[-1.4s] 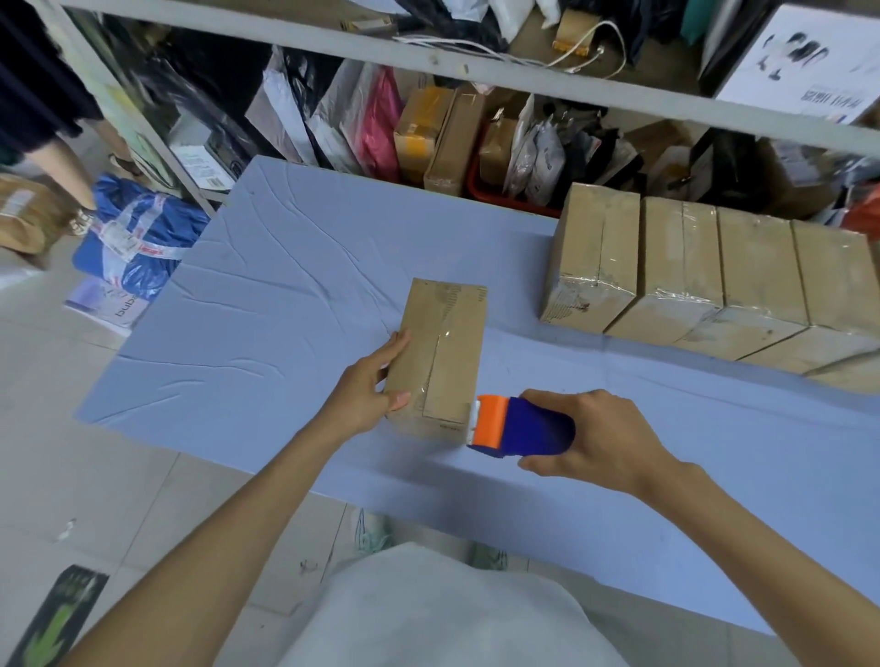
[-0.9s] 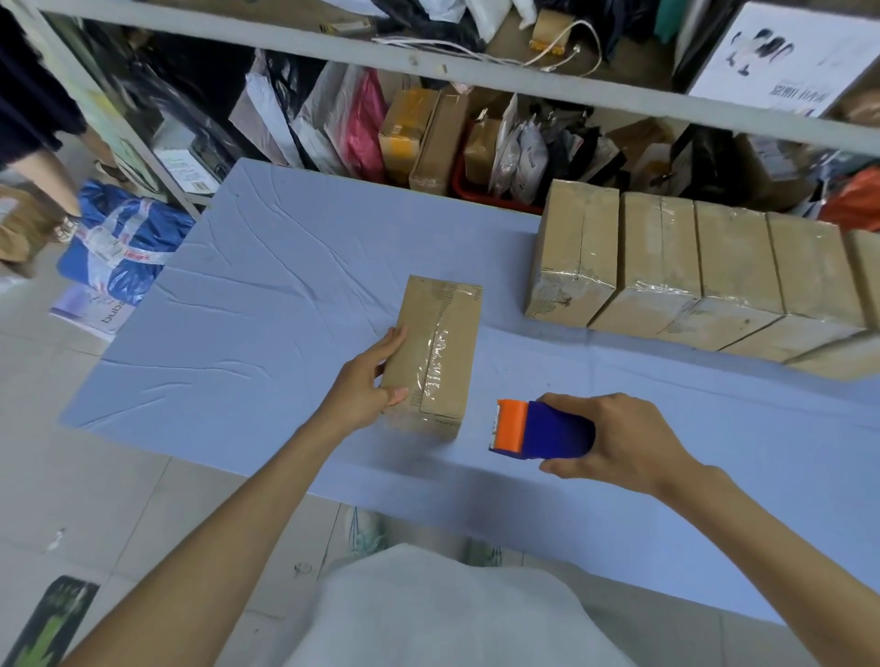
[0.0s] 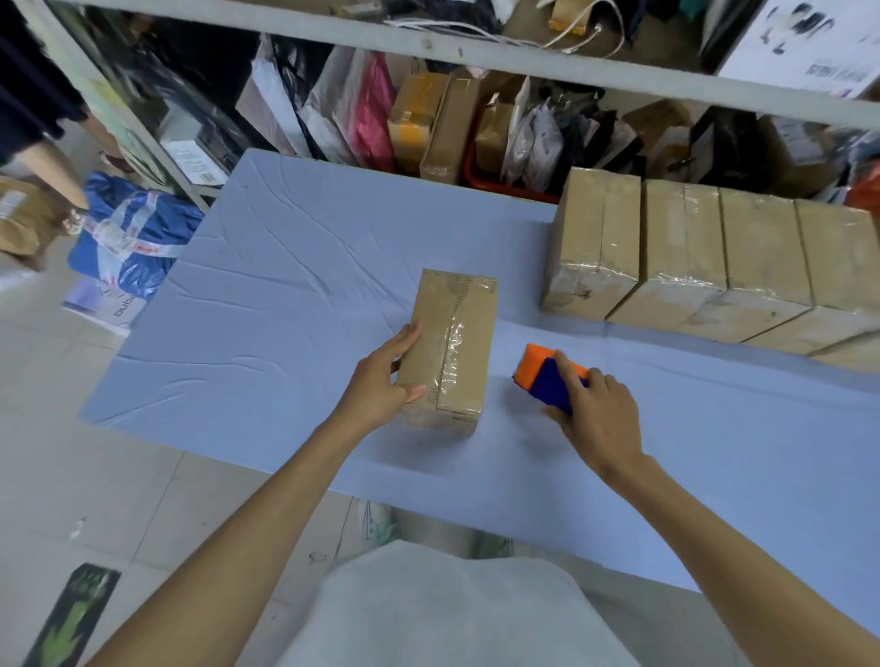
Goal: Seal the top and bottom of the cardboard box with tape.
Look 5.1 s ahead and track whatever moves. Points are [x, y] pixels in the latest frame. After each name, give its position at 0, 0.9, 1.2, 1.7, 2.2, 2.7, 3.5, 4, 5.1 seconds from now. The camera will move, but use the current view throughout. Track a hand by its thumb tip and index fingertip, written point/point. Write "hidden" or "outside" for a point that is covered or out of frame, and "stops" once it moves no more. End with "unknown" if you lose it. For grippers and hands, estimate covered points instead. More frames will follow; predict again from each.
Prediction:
small brown cardboard box: [448, 349] [445, 351] [447, 352] [466, 343] [461, 333] [449, 315] [469, 339] stops
orange and blue tape dispenser: [550, 378] [544, 404] stops
left hand: [422, 390]/[415, 322] [424, 384]/[416, 322] [424, 388]/[415, 326] [445, 321]/[424, 315] [451, 332]/[479, 283] [464, 293]/[420, 256] [451, 305]/[433, 292] [442, 297]/[441, 297] [445, 301]/[440, 308]
right hand: [548, 406]/[562, 351] [491, 414]/[481, 410] [481, 423]/[482, 404] [476, 412]/[506, 302] [470, 408]/[520, 281] [487, 315]/[531, 270] [510, 317]/[521, 301] [504, 317]/[514, 316] [495, 317]/[502, 311]

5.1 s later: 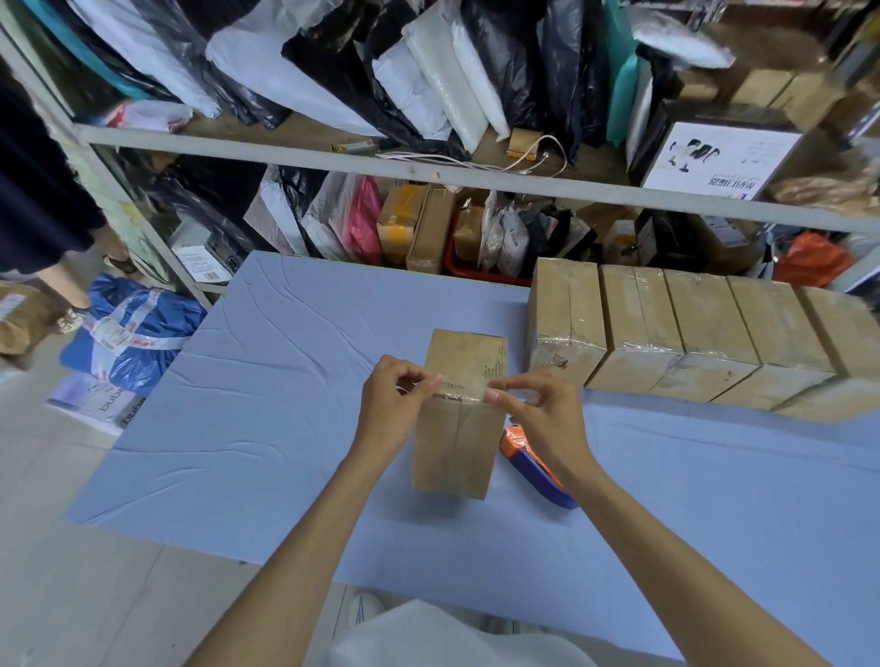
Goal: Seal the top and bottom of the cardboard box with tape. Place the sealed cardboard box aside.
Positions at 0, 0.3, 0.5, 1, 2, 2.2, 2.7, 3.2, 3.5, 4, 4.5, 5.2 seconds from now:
small brown cardboard box: [459, 413] [462, 412] [461, 412] [460, 408] [462, 410] [462, 411] [462, 412] [450, 408] [458, 398] [466, 360] [483, 293] [494, 301]
left hand: [439, 376]/[435, 382] [448, 381]/[442, 389] [442, 379]/[436, 392] [447, 368]/[436, 378] [456, 376]/[428, 367] [451, 378]/[429, 367] [438, 367]/[431, 369] [414, 353]/[422, 344] [452, 394]/[426, 339] [442, 386]/[430, 338] [463, 312]/[451, 279] [482, 321]/[464, 285]
right hand: [484, 388]/[489, 382] [490, 384]/[507, 396] [491, 384]/[505, 402] [489, 375]/[507, 381] [463, 379]/[502, 383] [478, 378]/[498, 382] [502, 372]/[496, 387] [492, 398]/[490, 380] [484, 399]/[498, 369] [481, 374]/[503, 351] [497, 306]/[512, 284] [499, 326]/[509, 308]

